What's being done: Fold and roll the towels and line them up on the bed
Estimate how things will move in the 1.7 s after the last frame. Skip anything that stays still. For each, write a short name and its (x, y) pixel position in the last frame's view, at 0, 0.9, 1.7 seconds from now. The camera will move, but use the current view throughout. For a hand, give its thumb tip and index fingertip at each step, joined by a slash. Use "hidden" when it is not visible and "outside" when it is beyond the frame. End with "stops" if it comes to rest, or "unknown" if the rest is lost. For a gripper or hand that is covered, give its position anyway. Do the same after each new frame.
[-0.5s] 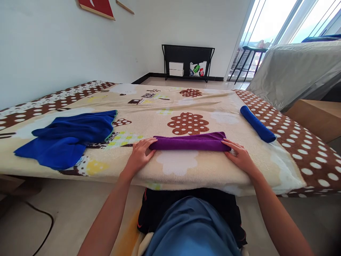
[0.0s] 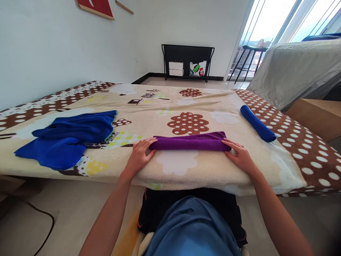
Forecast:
left hand: (155, 149)/(158, 141) (154, 144)/(155, 139) (179, 149)/(180, 137)
right hand: (226, 152)/(222, 141) (227, 146)/(225, 145) (203, 148)/(200, 136)

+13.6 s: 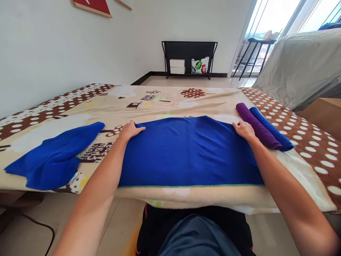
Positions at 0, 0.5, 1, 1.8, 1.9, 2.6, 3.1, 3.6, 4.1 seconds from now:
blue towel with green trim: (189, 151) (188, 157) stops
left hand: (146, 129)/(137, 126) (146, 125)/(143, 123) (147, 120)/(142, 120) (147, 118)/(143, 120) (147, 123)/(143, 124) (145, 123)/(139, 123) (147, 128)/(141, 128) (140, 112)/(139, 112) (142, 116)/(142, 117)
right hand: (232, 123)/(235, 126) (224, 126)/(227, 128) (230, 118)/(231, 121) (229, 120)/(233, 118) (230, 120)/(233, 116) (235, 116)/(235, 111) (232, 119)/(232, 119) (235, 113)/(236, 114) (232, 117)/(233, 117)

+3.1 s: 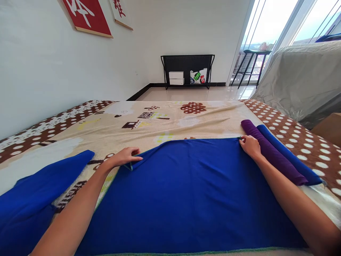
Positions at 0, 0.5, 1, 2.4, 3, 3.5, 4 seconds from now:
left hand: (144, 158)/(137, 158) (136, 138)/(135, 137) (139, 139)/(139, 140) (152, 147)/(152, 140) unknown
right hand: (240, 140)/(240, 139) (243, 134)/(244, 134) (240, 137)/(240, 137) (226, 145)/(222, 139) (233, 142)/(234, 137) stops

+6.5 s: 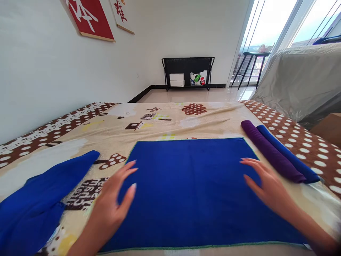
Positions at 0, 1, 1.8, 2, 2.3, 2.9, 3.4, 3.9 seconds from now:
blue towel with green trim: (193, 189) (191, 185) (190, 179) stops
right hand: (247, 175)/(242, 161) (235, 138)/(236, 136) (238, 132)/(239, 132) (236, 131)/(237, 132) (236, 134)/(235, 133) (190, 143)/(188, 137) (227, 138)/(228, 135) (192, 140)/(191, 135)

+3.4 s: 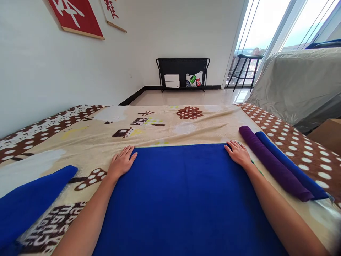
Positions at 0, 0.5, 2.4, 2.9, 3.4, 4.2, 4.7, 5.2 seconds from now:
left hand: (136, 154)/(135, 147) (178, 152)/(182, 142) outside/(83, 238) unknown
right hand: (226, 147)/(227, 143) (187, 150)/(187, 144) (294, 244)/(288, 219) unknown

